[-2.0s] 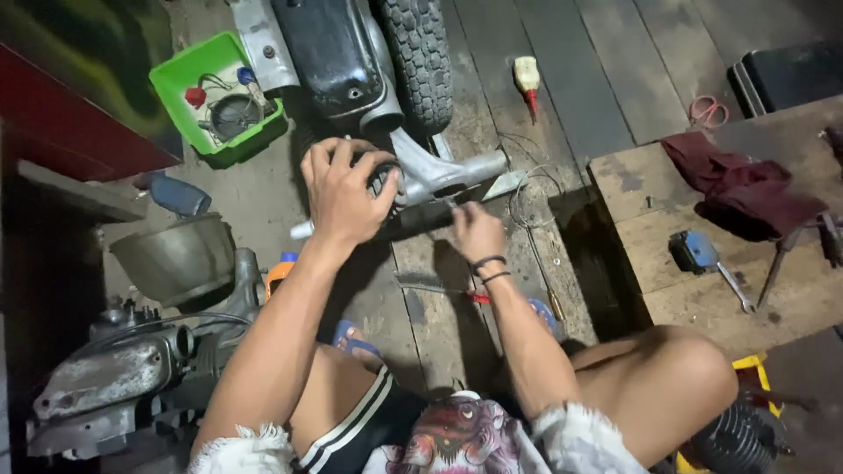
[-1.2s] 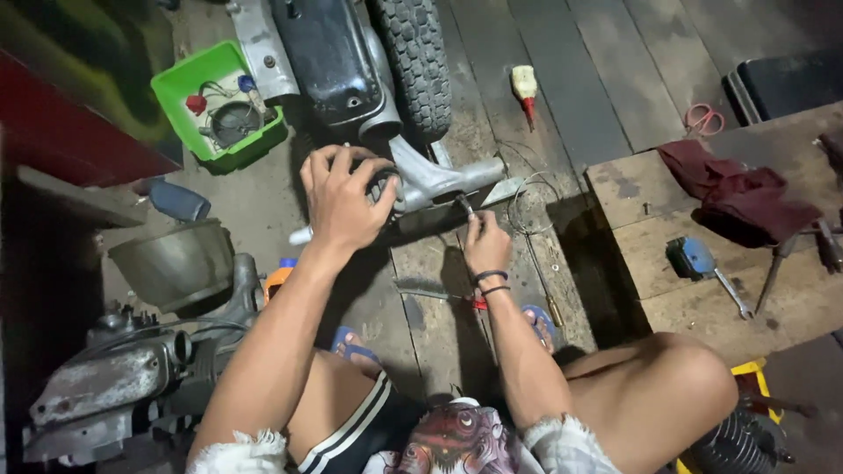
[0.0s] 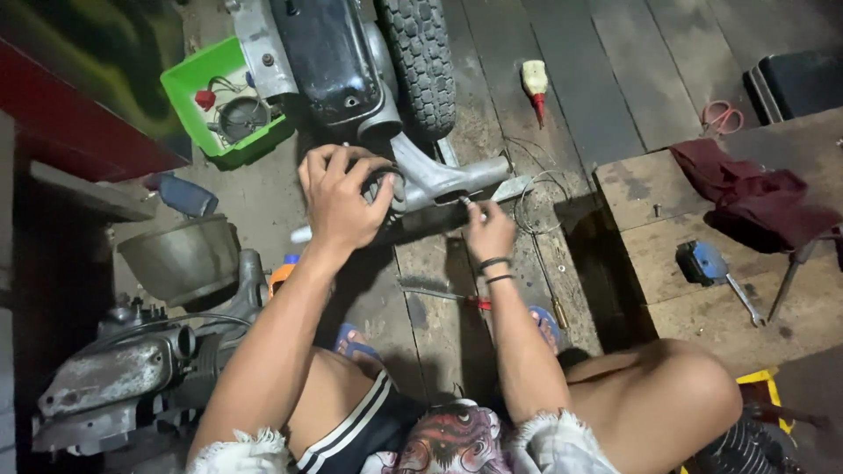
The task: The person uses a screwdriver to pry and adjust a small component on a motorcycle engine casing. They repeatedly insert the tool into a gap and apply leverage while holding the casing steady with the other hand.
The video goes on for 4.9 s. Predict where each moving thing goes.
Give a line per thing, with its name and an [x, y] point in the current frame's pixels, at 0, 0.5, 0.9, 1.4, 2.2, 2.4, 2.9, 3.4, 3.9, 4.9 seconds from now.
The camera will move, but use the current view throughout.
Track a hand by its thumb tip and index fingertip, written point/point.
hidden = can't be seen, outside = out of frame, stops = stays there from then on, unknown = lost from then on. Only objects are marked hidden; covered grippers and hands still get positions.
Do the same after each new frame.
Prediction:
small metal screwdriver-like tool: [470, 207] [465, 207] [474, 206] [443, 212] [457, 208] [459, 202] [446, 205] [452, 212] [466, 201] [469, 209]
right hand: [473, 207]/[475, 209] [471, 214]/[473, 216] [478, 212]/[475, 212] [446, 218]/[441, 216] [461, 208]/[458, 209] [460, 203]/[458, 202] [450, 209]/[445, 213] [459, 208]/[464, 222] [472, 200]/[475, 207] [472, 218]/[468, 206]

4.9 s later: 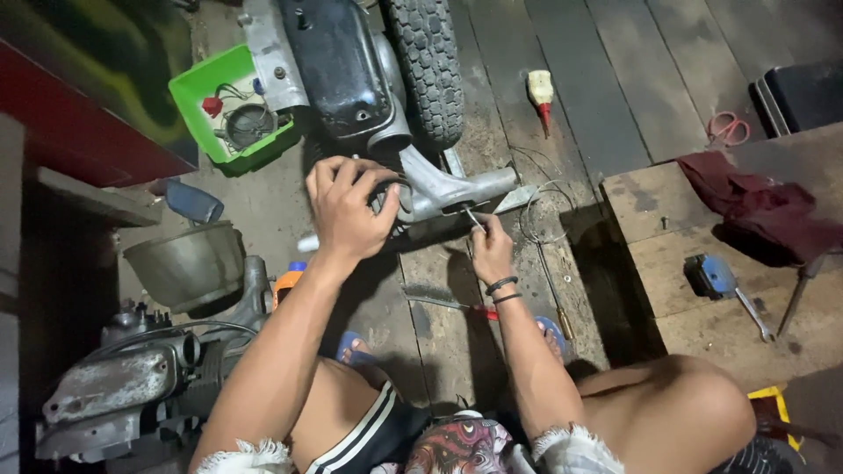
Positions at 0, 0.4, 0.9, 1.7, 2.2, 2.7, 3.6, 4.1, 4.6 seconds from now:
small metal screwdriver-like tool: [473, 220] [476, 212] [453, 213] [469, 209] [460, 211] [469, 207] [480, 216] [462, 224] [488, 214]
right hand: [476, 228]/[472, 217] [480, 219]/[480, 212] [457, 219]/[455, 213] [469, 212]/[471, 205] [462, 213]/[463, 210] [477, 215]/[474, 212] [486, 220]/[484, 219] [469, 233]/[468, 228] [493, 221]/[493, 215]

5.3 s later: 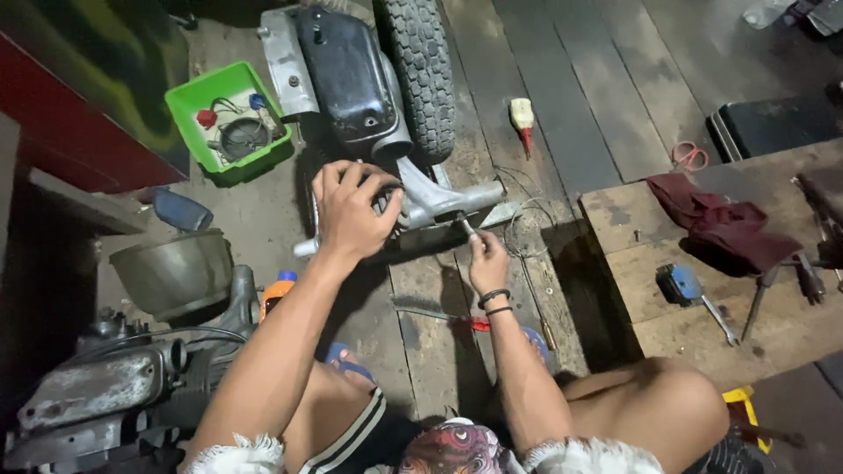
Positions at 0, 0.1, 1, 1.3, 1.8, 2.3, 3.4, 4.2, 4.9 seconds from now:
small metal screwdriver-like tool: [469, 229] [453, 234] [471, 227] [469, 230] [452, 240] [462, 229] [454, 239] [456, 235] [464, 269]
right hand: [475, 237]/[471, 235] [461, 241]/[457, 239] [476, 236]/[474, 230] [478, 243]/[477, 238] [460, 250]/[462, 246] [471, 234]/[467, 231] [457, 247]/[456, 246] [466, 244]/[460, 248] [467, 272]/[465, 278]

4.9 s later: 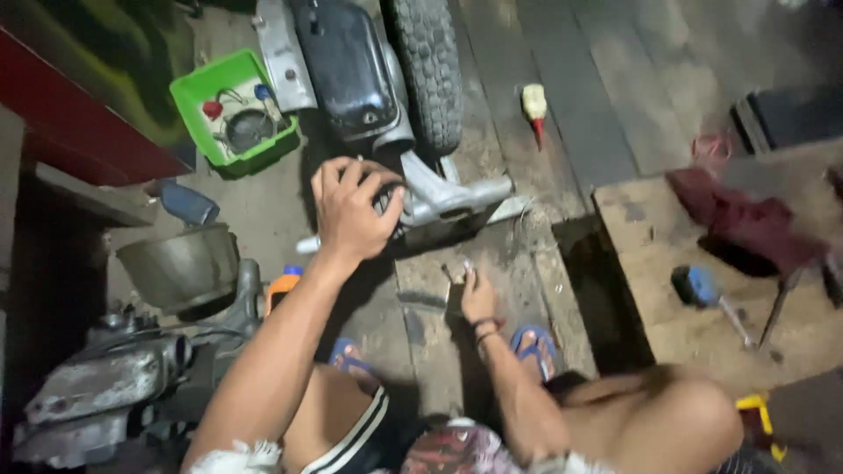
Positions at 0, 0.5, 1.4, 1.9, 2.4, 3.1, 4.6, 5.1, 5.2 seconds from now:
small metal screwdriver-like tool: [468, 269] [462, 225] [464, 245] [459, 262] [455, 250] [458, 235] [457, 238] [445, 243] [456, 243]
right hand: [470, 272]/[469, 278] [467, 237]/[469, 237] [478, 251]/[473, 266] [459, 266]/[459, 270] [462, 255]/[463, 261] [466, 247]/[466, 252] [458, 246]/[458, 246] [447, 249]/[451, 254] [460, 253]/[463, 259]

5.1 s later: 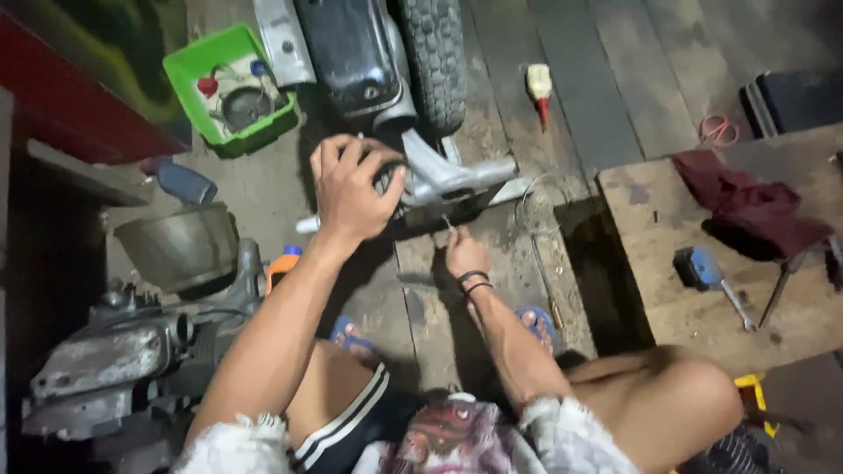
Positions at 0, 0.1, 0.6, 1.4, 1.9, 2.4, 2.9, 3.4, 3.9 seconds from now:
small metal screwdriver-like tool: [449, 225] [460, 224] [464, 224] [464, 224] [465, 219] [463, 224] [466, 218] [467, 208] [461, 209]
right hand: [451, 230]/[455, 236] [464, 235]/[467, 241] [467, 230]/[467, 233] [469, 236]/[464, 244] [469, 228]/[463, 240] [466, 233]/[460, 238] [474, 225]/[461, 238] [473, 220]/[469, 221] [469, 216]/[471, 216]

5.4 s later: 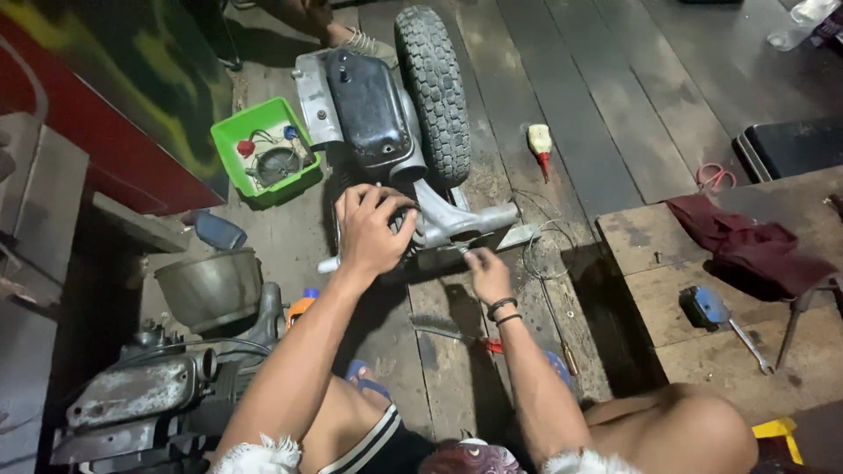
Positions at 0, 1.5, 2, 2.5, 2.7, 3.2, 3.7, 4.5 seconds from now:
small metal screwdriver-like tool: [466, 253] [466, 248] [471, 240] [472, 245] [481, 247] stops
right hand: [469, 255]/[469, 256] [466, 252]/[469, 252] [474, 240]/[474, 243] [476, 252]/[478, 243] [485, 252]/[484, 246] [490, 244]/[492, 241] [476, 244]/[476, 244] [491, 245]/[491, 245]

